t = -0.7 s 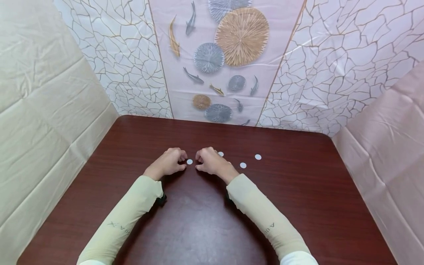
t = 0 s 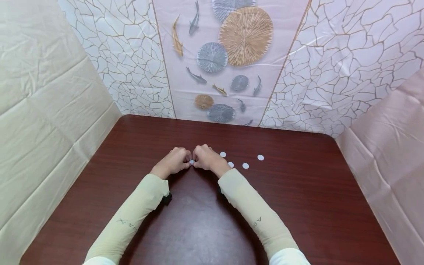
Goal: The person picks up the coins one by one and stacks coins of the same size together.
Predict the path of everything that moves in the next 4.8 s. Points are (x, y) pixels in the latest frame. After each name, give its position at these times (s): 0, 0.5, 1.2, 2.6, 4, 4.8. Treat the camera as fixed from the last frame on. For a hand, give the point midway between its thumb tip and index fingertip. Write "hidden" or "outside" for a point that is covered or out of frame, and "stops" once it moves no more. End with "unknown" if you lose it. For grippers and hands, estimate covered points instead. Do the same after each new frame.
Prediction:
small silver coin: (191, 162) (191, 163) (196, 174) (198, 181) stops
left hand: (195, 163) (195, 164) (199, 176) (200, 181) stops
right hand: (200, 164) (199, 165) (203, 176) (209, 154) (208, 156) (212, 160)

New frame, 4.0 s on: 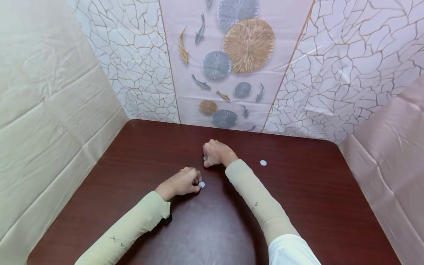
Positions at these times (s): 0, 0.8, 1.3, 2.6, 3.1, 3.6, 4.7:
small silver coin: (205, 158) (210, 162) (210, 173) (202, 184) stops
right hand: (211, 159) (216, 163) (216, 174) (208, 184) stops

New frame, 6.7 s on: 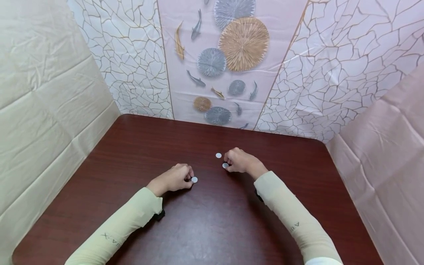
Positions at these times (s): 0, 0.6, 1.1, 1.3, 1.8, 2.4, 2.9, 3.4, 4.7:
large silver coin: (225, 166) (224, 165) (226, 164) (231, 166) (247, 176) (260, 187) stops
left hand: (197, 180) (197, 180) (197, 180) (197, 180) (197, 180) (197, 180) (197, 180) (197, 180) (227, 161)
right hand: (230, 164) (232, 166) (232, 166) (236, 167) (253, 177) (265, 188) stops

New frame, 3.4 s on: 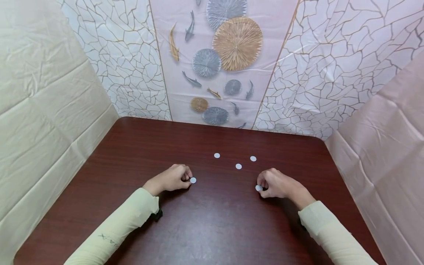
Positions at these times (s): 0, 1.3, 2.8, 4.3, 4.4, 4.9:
large silver coin: (239, 166) (239, 166) (239, 166) (247, 173) (247, 174) (252, 181)
left hand: (195, 180) (225, 161) (243, 166) (249, 174) (250, 175) (254, 183)

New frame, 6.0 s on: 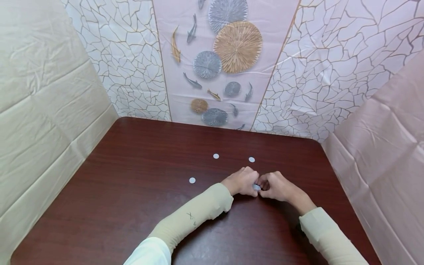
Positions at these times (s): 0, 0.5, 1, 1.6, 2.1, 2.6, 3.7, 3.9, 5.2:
left hand: (257, 189) (256, 189) (257, 187) (257, 186) (258, 186) (258, 186) (247, 174) (237, 165) (221, 156)

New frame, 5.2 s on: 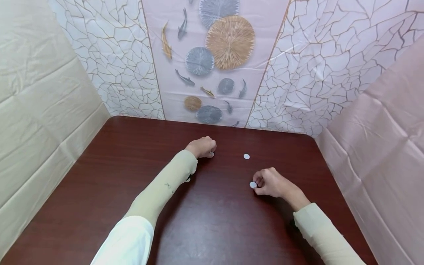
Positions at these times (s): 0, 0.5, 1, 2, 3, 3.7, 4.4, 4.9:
medium silver coin: (212, 154) (213, 154) (219, 156) (220, 177) (218, 181) stops
left hand: (216, 154) (217, 155) (222, 158) (223, 178) stops
right hand: (258, 186) (259, 186) (258, 186) (259, 186) (259, 181) (255, 160) (250, 158) (250, 157)

